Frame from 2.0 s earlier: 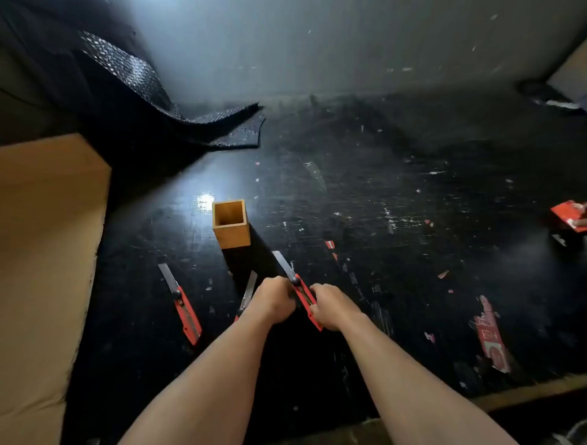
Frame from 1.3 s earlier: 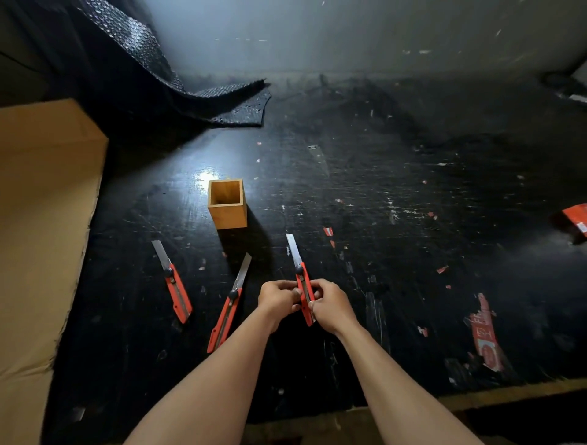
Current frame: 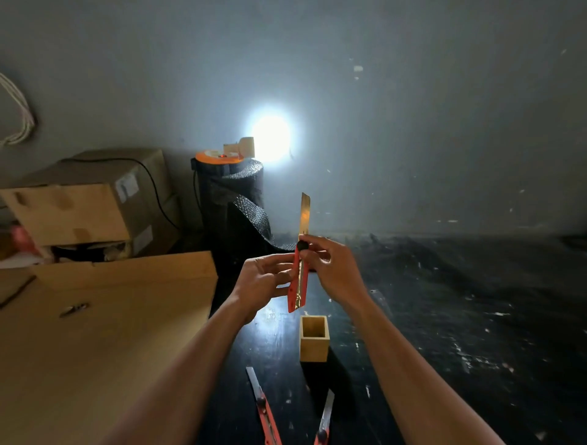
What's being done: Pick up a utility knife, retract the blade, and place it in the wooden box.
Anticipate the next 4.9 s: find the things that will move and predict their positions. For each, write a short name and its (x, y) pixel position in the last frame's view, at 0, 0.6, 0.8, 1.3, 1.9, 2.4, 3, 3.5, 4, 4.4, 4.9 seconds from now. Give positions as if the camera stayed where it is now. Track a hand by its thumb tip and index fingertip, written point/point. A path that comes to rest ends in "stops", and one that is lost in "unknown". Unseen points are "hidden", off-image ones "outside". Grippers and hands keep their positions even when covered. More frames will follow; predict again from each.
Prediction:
red utility knife: (300, 266) (295, 258) (294, 254) (298, 248) (299, 247) (297, 247) (300, 261) (310, 289) (316, 305) (310, 314) (316, 319)
left hand: (293, 276)/(299, 261) (286, 263)/(293, 249) (287, 258)/(292, 245) (291, 252)/(295, 237) (292, 251)/(294, 234) (290, 252)/(293, 236) (293, 266)/(295, 251) (298, 299)/(299, 287) (316, 336)/(308, 315) (316, 335)/(300, 312) (311, 334)/(295, 315)
right hand: (305, 247)/(300, 237) (302, 262)/(295, 252) (299, 272)/(294, 261) (298, 271)/(294, 256) (291, 268)/(298, 258) (296, 271)/(296, 256) (302, 265)/(305, 254) (312, 279)/(313, 271) (319, 298)/(320, 295) (310, 306)/(312, 307) (324, 310)/(325, 306)

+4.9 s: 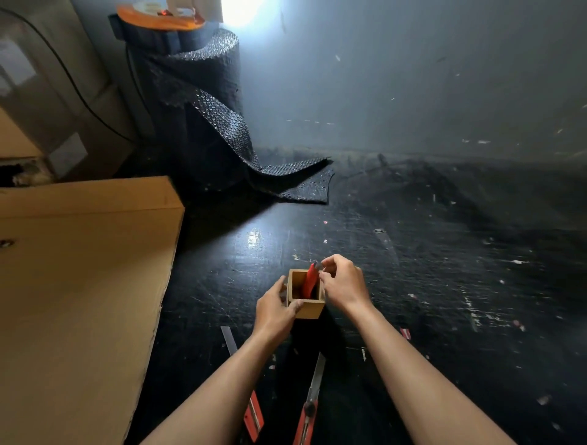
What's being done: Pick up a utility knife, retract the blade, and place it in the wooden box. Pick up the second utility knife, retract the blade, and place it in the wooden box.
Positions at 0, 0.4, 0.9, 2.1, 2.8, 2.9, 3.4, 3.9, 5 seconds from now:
red utility knife: (309, 410) (309, 410) (307, 441) (321, 308) (336, 296) (335, 297) (333, 289) (323, 281) (323, 275)
left hand: (302, 301)/(283, 273) (295, 363)/(293, 340) outside/(302, 424) (309, 314)/(317, 283) (305, 308)/(334, 271) (309, 304)/(332, 263) (314, 297)/(329, 258) (316, 276)/(324, 247) (315, 274)/(324, 239)
right hand: (322, 271)/(322, 264) (325, 346)/(328, 331) outside/(315, 435) (330, 289)/(327, 261) (341, 274)/(334, 254) (339, 279)/(332, 262) (336, 302)/(331, 294) (327, 294)/(317, 281) (319, 314)/(322, 302)

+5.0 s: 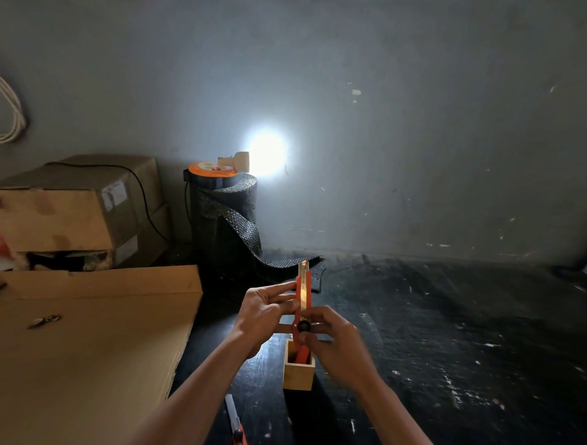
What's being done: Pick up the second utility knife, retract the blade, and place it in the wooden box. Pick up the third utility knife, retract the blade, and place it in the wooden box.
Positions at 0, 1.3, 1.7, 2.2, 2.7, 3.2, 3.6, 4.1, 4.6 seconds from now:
red utility knife: (303, 304) (295, 318) (303, 324) (297, 342) (293, 346) stops
red utility knife: (238, 432) (238, 432) (238, 432) (238, 432) (238, 432) (238, 432) outside outside (256, 404)
left hand: (299, 305)/(303, 283) (290, 318)/(293, 300) (285, 332)/(287, 317) (290, 360)/(290, 339) (286, 361)/(285, 345) (254, 395)/(251, 382) outside outside (251, 421)/(258, 406)
right hand: (301, 333)/(302, 319) (299, 330)/(301, 314) (306, 314)/(305, 309) (301, 332)/(299, 331) (309, 330)/(305, 331) (280, 382)/(279, 382) outside outside (256, 433)/(258, 418)

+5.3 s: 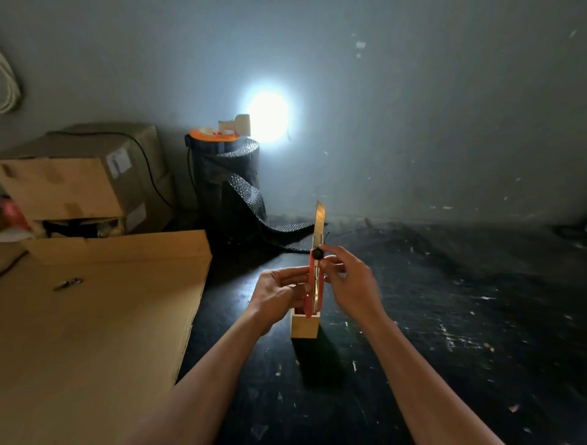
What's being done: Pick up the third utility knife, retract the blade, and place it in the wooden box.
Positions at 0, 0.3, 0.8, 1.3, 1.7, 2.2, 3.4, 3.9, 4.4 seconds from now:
red utility knife: (315, 273) (319, 272) (313, 259) (315, 244) (317, 242) (314, 237) (313, 254) (314, 271) (309, 285)
left hand: (306, 293)/(314, 275) (308, 290)/(317, 272) (305, 272)/(312, 252) (308, 259)/(312, 241) (309, 255)/(314, 236) (308, 250)/(311, 233) (308, 268)/(310, 253) (297, 289)/(295, 278) (306, 312)/(294, 294)
right hand: (324, 261)/(320, 245) (324, 258)/(320, 250) (314, 268)/(310, 259) (312, 271)/(310, 259) (310, 265)/(315, 255) (314, 260)/(313, 248) (315, 247)/(323, 234) (320, 265)/(317, 258) (313, 285)/(311, 282)

